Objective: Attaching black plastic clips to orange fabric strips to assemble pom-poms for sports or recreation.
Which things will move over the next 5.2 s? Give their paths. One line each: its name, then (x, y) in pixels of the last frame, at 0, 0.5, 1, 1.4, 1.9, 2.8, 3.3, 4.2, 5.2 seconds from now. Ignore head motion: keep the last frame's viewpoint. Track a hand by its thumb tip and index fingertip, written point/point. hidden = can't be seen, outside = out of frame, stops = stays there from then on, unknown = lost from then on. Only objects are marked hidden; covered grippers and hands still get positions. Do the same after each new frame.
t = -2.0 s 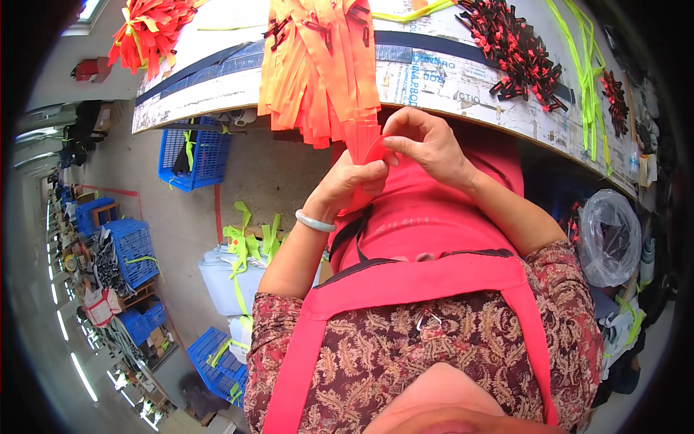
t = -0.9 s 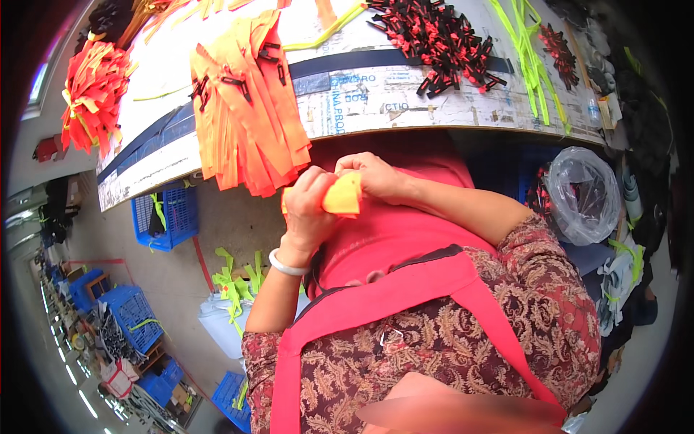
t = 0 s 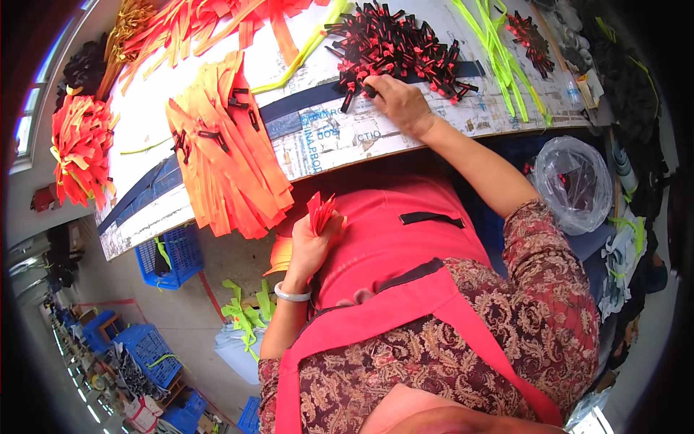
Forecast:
bundle of orange fabric strips: (319, 217) (295, 208) (282, 194) (289, 197) (275, 190) (288, 207) (295, 209) (300, 213) (311, 206)
handful of black clips: (374, 87) (404, 78) (348, 181) (344, 199) (357, 182) (374, 161) (382, 169) (367, 223) (367, 217)
black clip with orange head: hidden hidden (308, 178) (311, 179) (313, 181) (340, 202) (346, 207) (341, 227) (351, 220)
left hand: (339, 218)/(339, 223) (320, 205)/(324, 207) (308, 189)/(311, 184) (311, 194)/(317, 189) (302, 186)/(302, 181) (316, 209)/(313, 201) (322, 213)/(321, 206) (326, 212)/(327, 205) (329, 208)/(332, 206)
right hand: (375, 96)/(370, 78) (393, 48)/(378, 53) (317, 162)/(304, 175) (311, 180)/(300, 190) (329, 168)/(313, 177) (349, 135)/(345, 154) (350, 150)/(344, 158) (338, 209)/(333, 204) (330, 197)/(331, 199)

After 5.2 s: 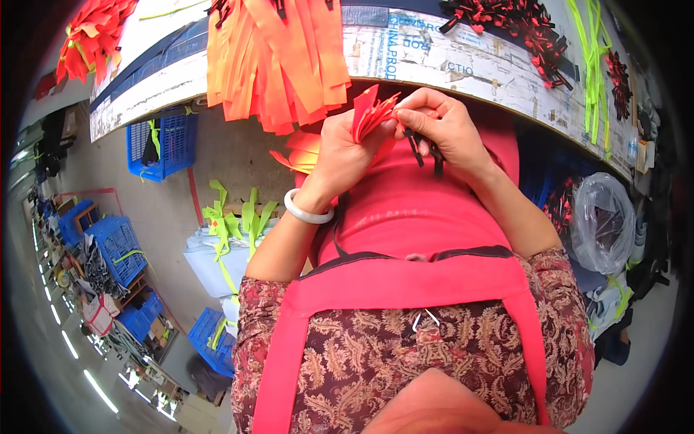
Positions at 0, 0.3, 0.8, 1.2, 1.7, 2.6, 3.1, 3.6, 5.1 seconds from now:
bundle of orange fabric strips: (369, 114) (364, 116) (329, 104) (320, 104) (327, 108) (344, 120) (353, 120) (355, 116) (367, 118)
handful of black clips: (436, 152) (434, 160) (425, 150) (432, 147) (429, 155) (415, 138) stops
black clip with orange head: (415, 149) (412, 147) (386, 149) (377, 155) (381, 164) (395, 162) (395, 164) (394, 167) (398, 162)
orange fabric strip: hidden hidden (358, 152) (363, 162) (362, 163) (362, 166) (369, 169) (369, 172) (375, 169)
left hand: (391, 124)/(395, 124) (386, 129)/(387, 122) (366, 119)/(370, 115) (360, 122)/(368, 119) (364, 131)/(371, 125) (375, 132)/(376, 117) (381, 140)/(385, 124) (383, 145)/(387, 130) (384, 139)/(392, 132)
right hand: (402, 112)/(397, 116) (394, 118)/(398, 125) (390, 115)/(385, 117) (394, 117)/(390, 118) (386, 139)/(392, 141) (382, 140)/(381, 124) (383, 139)/(386, 125) (381, 143)/(384, 130) (389, 142)/(388, 129)

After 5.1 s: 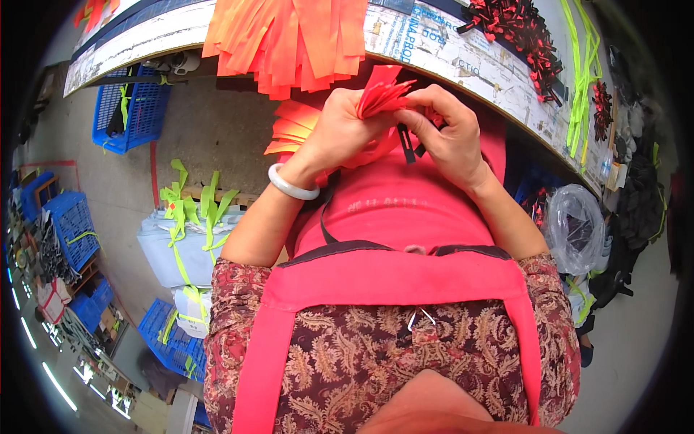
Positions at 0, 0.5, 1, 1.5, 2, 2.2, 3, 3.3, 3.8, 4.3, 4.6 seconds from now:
bundle of orange fabric strips: (380, 93) (356, 84) (336, 64) (221, 83) (295, 75) (315, 76) (336, 79) (364, 109) (367, 119) (354, 91) (337, 99)
handful of black clips: (432, 122) (432, 124) (395, 141) (371, 49) (371, 49) (377, 78) (403, 127) (407, 136) (405, 142) (402, 123) (411, 121)
black clip with orange head: (406, 142) (401, 142) (372, 163) (340, 52) outside outside outside hidden hidden hidden hidden
orange fabric strip: (380, 146) (376, 147) (371, 114) (324, 20) (316, 7) stops
left hand: (394, 117)/(403, 112) (388, 114)/(391, 106) (375, 87)/(374, 84) (262, 73)/(266, 60) (334, 91)/(341, 83) (353, 95)/(355, 90) (363, 95)/(358, 91) (363, 102)/(367, 96) (373, 113)/(372, 105) (380, 118)/(378, 118) (370, 118)/(369, 118)
right hand: (402, 119)/(404, 106) (399, 123)/(401, 114) (363, 144)/(360, 134) (323, 18)/(332, 29) (332, 54)/(321, 42) (344, 73)/(335, 66) (377, 95)/(373, 96) (379, 101)/(373, 114) (374, 108)/(372, 120) (379, 80)/(373, 94) (394, 88)/(389, 106)

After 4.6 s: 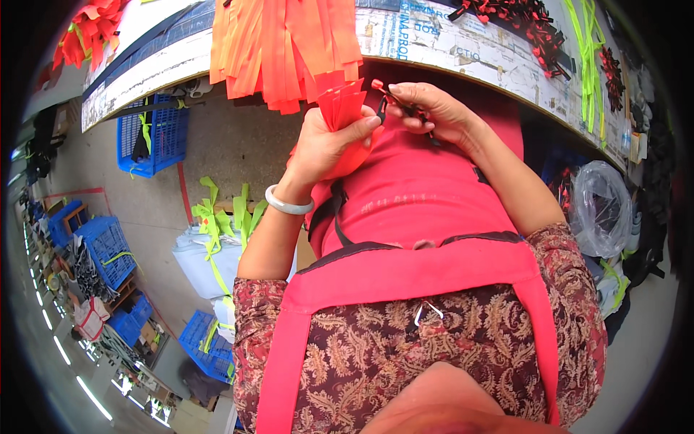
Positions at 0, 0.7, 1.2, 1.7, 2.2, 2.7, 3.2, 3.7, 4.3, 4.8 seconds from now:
bundle of orange fabric strips: (340, 105) (336, 110) (340, 100) (346, 99) (353, 102) (359, 99) (345, 104) (343, 101) (353, 108) (330, 98)
handful of black clips: (418, 116) hidden hidden hidden hidden hidden (475, 111) (452, 127) (427, 107) (431, 104)
black clip with orange head: (382, 105) (377, 114) (377, 113) (381, 114) (387, 117) (393, 114) (383, 114) (386, 108) (394, 108) (411, 123)
left hand: (375, 119)/(375, 119) (370, 126)/(370, 124) (371, 119)/(371, 123) (378, 120)/(378, 122) (383, 124)/(382, 127) (387, 121)/(385, 123) (376, 121)/(376, 123) (379, 118)/(377, 117) (386, 126)/(386, 126) (369, 111)/(375, 104)
right hand: (395, 86)/(395, 104) (418, 86)/(418, 80) (438, 94)/(433, 80) (420, 65)/(412, 47) (411, 50)/(409, 39) (417, 57)/(415, 46) (451, 88)/(450, 110) (434, 100)/(421, 112) (401, 79)/(380, 84) (396, 88)/(387, 91)

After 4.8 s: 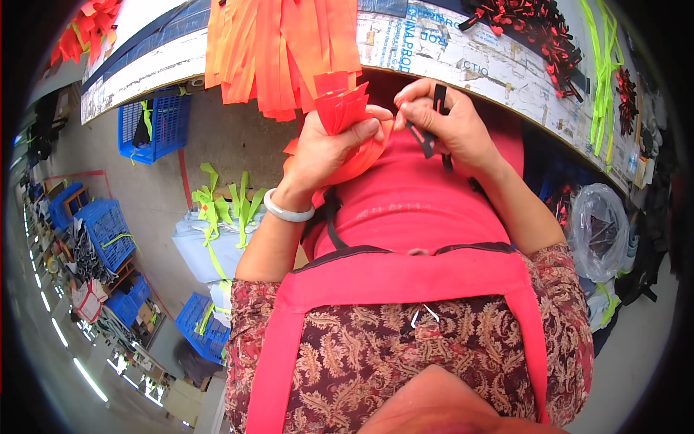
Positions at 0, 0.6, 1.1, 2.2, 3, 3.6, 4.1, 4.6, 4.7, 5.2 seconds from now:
bundle of orange fabric strips: (340, 106) (367, 115) (363, 108) (339, 99) (344, 97) (363, 110) (366, 113) (369, 119) (369, 124) (380, 93)
handful of black clips: (441, 122) (438, 132) (441, 130) (439, 133) (437, 126) (430, 124) (432, 134) (427, 141) (427, 140) (442, 121)
black clip with orange head: (420, 139) (421, 143) (419, 139) (396, 155) (399, 145) (397, 148) (395, 156) (392, 163) (386, 161) (409, 139)
orange fabric strip: (374, 146) (380, 150) (383, 149) (368, 143) (371, 148) hidden hidden hidden hidden (395, 122)
left hand: (379, 123)/(385, 115) (391, 126)/(396, 122) (390, 121)/(393, 118) (378, 121)/(382, 119) (382, 121)/(386, 115) (389, 121)/(389, 113) (388, 125)/(392, 119) (390, 131)/(395, 126) (392, 131)/(397, 127) (404, 116)/(405, 112)
right hand: (408, 104)/(399, 104) (405, 115)/(398, 116) (405, 110)/(403, 110) (403, 132)/(402, 133) (401, 115)/(399, 117) (395, 128)/(398, 113) (395, 132)/(400, 119) (393, 137)/(399, 126) (393, 138)/(398, 128) (414, 115)/(417, 113)

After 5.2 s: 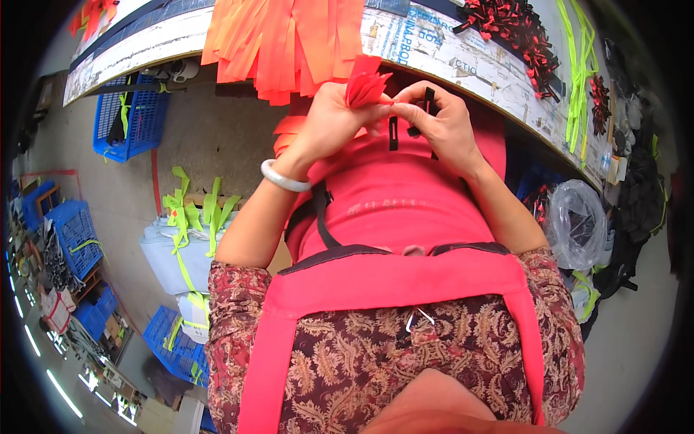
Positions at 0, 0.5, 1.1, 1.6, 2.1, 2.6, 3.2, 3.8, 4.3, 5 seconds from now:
bundle of orange fabric strips: (364, 85) (388, 76) (385, 66) (386, 75) (211, 73) (309, 74) (315, 76) (356, 114) (344, 92) (350, 105)
handful of black clips: (426, 113) (441, 110) (458, 107) (427, 40) outside (365, 62) (393, 85) (390, 115) (387, 117) (424, 124)
black clip with orange head: (393, 131) (412, 93) (412, 100) (370, 30) outside outside outside hidden hidden hidden
orange fabric strip: (380, 113) (421, 119) (421, 124) (408, 111) outside (303, 10) stops
left hand: (388, 109)/(389, 105) (415, 81)/(424, 81) (418, 79)/(418, 78) (412, 94)/(414, 89) (260, 61)/(264, 52) (347, 90)/(348, 86) (339, 75)/(347, 72) (374, 108)/(365, 102) (373, 102)/(374, 99) (378, 123)/(373, 119)
right hand: (399, 106)/(401, 106) (425, 70)/(430, 79) (432, 85)/(428, 96) (382, 126)/(385, 121) outside (333, 69)/(327, 61) (365, 78)/(363, 83) (366, 108)/(370, 118) (366, 119)/(371, 123) (409, 76)/(385, 79)

